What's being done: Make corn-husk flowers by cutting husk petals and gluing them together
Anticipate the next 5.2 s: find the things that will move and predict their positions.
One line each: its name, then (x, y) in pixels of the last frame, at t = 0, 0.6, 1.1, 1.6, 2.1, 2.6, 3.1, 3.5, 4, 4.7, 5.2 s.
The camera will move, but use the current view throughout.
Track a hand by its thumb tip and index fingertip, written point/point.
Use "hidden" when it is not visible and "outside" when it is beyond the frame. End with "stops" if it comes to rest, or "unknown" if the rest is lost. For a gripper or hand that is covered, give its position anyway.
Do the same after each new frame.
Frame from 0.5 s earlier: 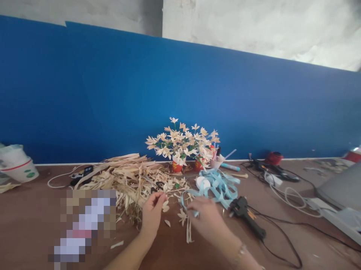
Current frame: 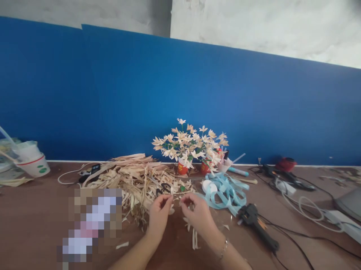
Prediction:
small corn-husk flower in progress: (172, 197) (175, 199) (175, 200) (176, 200) (179, 197) (180, 198) (179, 198) (179, 199) (179, 201) (179, 200) (181, 204)
left hand: (172, 198)/(173, 200) (176, 202)/(177, 204) (176, 203)/(178, 206) (175, 204)/(178, 206) (177, 203)/(178, 205) (178, 205)/(178, 200) (176, 205)/(178, 204) (176, 206)/(178, 206) (176, 208)/(179, 208) (177, 207)/(179, 208) (179, 210)/(181, 212)
right hand: (185, 205)/(181, 206) (182, 199)/(180, 200) (181, 200)/(179, 200) (181, 201)/(179, 201) (188, 195)/(183, 190) (185, 196)/(184, 198) (184, 197)/(183, 199) (183, 199)/(182, 195) (184, 200)/(181, 197) (183, 200)/(183, 197) (182, 200)/(180, 200)

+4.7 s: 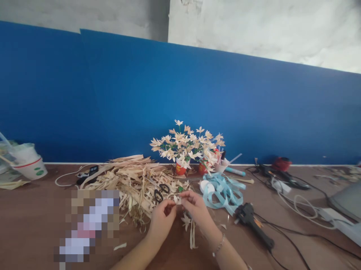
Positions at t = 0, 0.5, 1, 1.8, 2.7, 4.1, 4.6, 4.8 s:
small corn-husk flower in progress: (177, 200) (179, 204) (181, 207) (182, 207) (180, 203) (181, 205) (179, 202) (179, 202)
right hand: (181, 200)/(181, 198) (180, 200)/(178, 201) (181, 201)/(181, 203) (181, 201)/(180, 203) (183, 200)/(184, 204) (182, 202)/(184, 206) (180, 208)/(180, 208) (180, 206)/(179, 207)

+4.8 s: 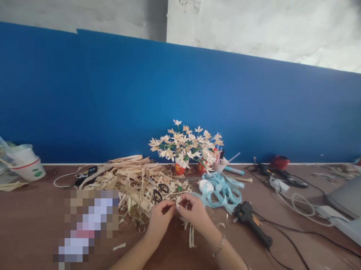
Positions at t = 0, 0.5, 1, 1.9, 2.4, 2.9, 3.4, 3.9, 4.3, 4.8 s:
left hand: (176, 207)/(178, 208) (176, 206)/(177, 207) (177, 208)/(178, 204) (175, 208)/(176, 212) (175, 207)/(177, 208) (171, 201)/(172, 201) (169, 199)/(170, 203) (174, 206)/(174, 201) (178, 210)/(179, 213) (178, 209)/(178, 208)
right hand: (179, 206)/(178, 206) (184, 204)/(180, 195) (183, 201)/(180, 200) (183, 203)/(179, 201) (183, 202)/(180, 201) (186, 195)/(186, 195) (185, 193)/(184, 197) (186, 197)/(186, 202) (185, 198)/(184, 203) (183, 200)/(183, 205)

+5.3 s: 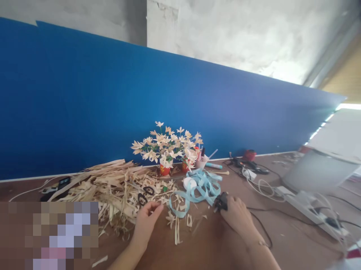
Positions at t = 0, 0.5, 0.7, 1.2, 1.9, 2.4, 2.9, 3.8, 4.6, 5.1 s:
black hot glue gun: (222, 202) (232, 198) (234, 193) (174, 209) (174, 212) (174, 211) (175, 212) (184, 205) (227, 207) (227, 207)
small corn-husk flower in progress: (163, 201) (161, 201) (162, 202) (159, 203) (159, 204) (159, 204) (160, 205) (163, 206) (147, 197) (149, 197)
left hand: (163, 205)/(161, 210) (161, 205)/(161, 208) (161, 204)/(160, 210) (161, 203)/(160, 207) (161, 203)/(160, 208) (161, 204)/(161, 208) (161, 204)/(159, 213) (165, 207)/(163, 214) (148, 198)/(149, 201) (148, 198)/(149, 200)
right hand: (225, 208)/(224, 204) (236, 205)/(237, 204) (226, 194)/(228, 194) (177, 212)/(177, 211) (175, 215)/(175, 212) (175, 214)/(176, 211) (176, 212)/(176, 211) (182, 208)/(183, 209) (185, 201)/(182, 204) (158, 208)/(154, 208)

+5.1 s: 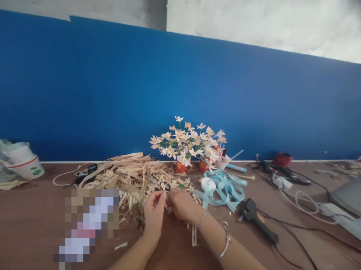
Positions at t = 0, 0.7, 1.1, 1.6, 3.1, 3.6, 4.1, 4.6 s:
small corn-husk flower in progress: (165, 193) (169, 195) (171, 196) stops
left hand: (165, 193)/(166, 196) (171, 196)/(170, 200) (173, 197)/(171, 201) (173, 198)/(171, 202) (174, 198)/(174, 202) (174, 197)/(173, 200) (175, 201)/(172, 201) (174, 201)/(172, 202)
right hand: (174, 205)/(170, 204) (175, 193)/(173, 194) (176, 192)/(174, 193) (175, 193)/(174, 194) (175, 195)/(174, 197) (177, 190)/(177, 193) (177, 194)/(178, 198) (176, 194)/(178, 199)

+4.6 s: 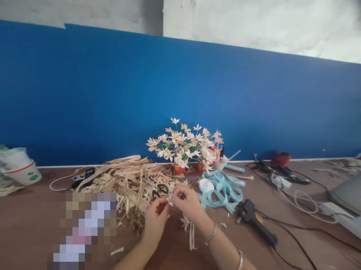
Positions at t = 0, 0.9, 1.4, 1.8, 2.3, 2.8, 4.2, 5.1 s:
left hand: (172, 203)/(170, 204) (170, 204)/(168, 209) (170, 204)/(168, 211) (168, 201)/(166, 207) (171, 201)/(168, 203) (175, 203)/(171, 206) (177, 205)/(171, 212) (175, 203)/(172, 208)
right hand: (174, 196)/(175, 202) (173, 199)/(175, 204) (174, 198)/(176, 204) (171, 196)/(176, 205) (176, 196)/(175, 200) (177, 196)/(177, 199) (177, 198)/(178, 202) (219, 189)/(218, 194)

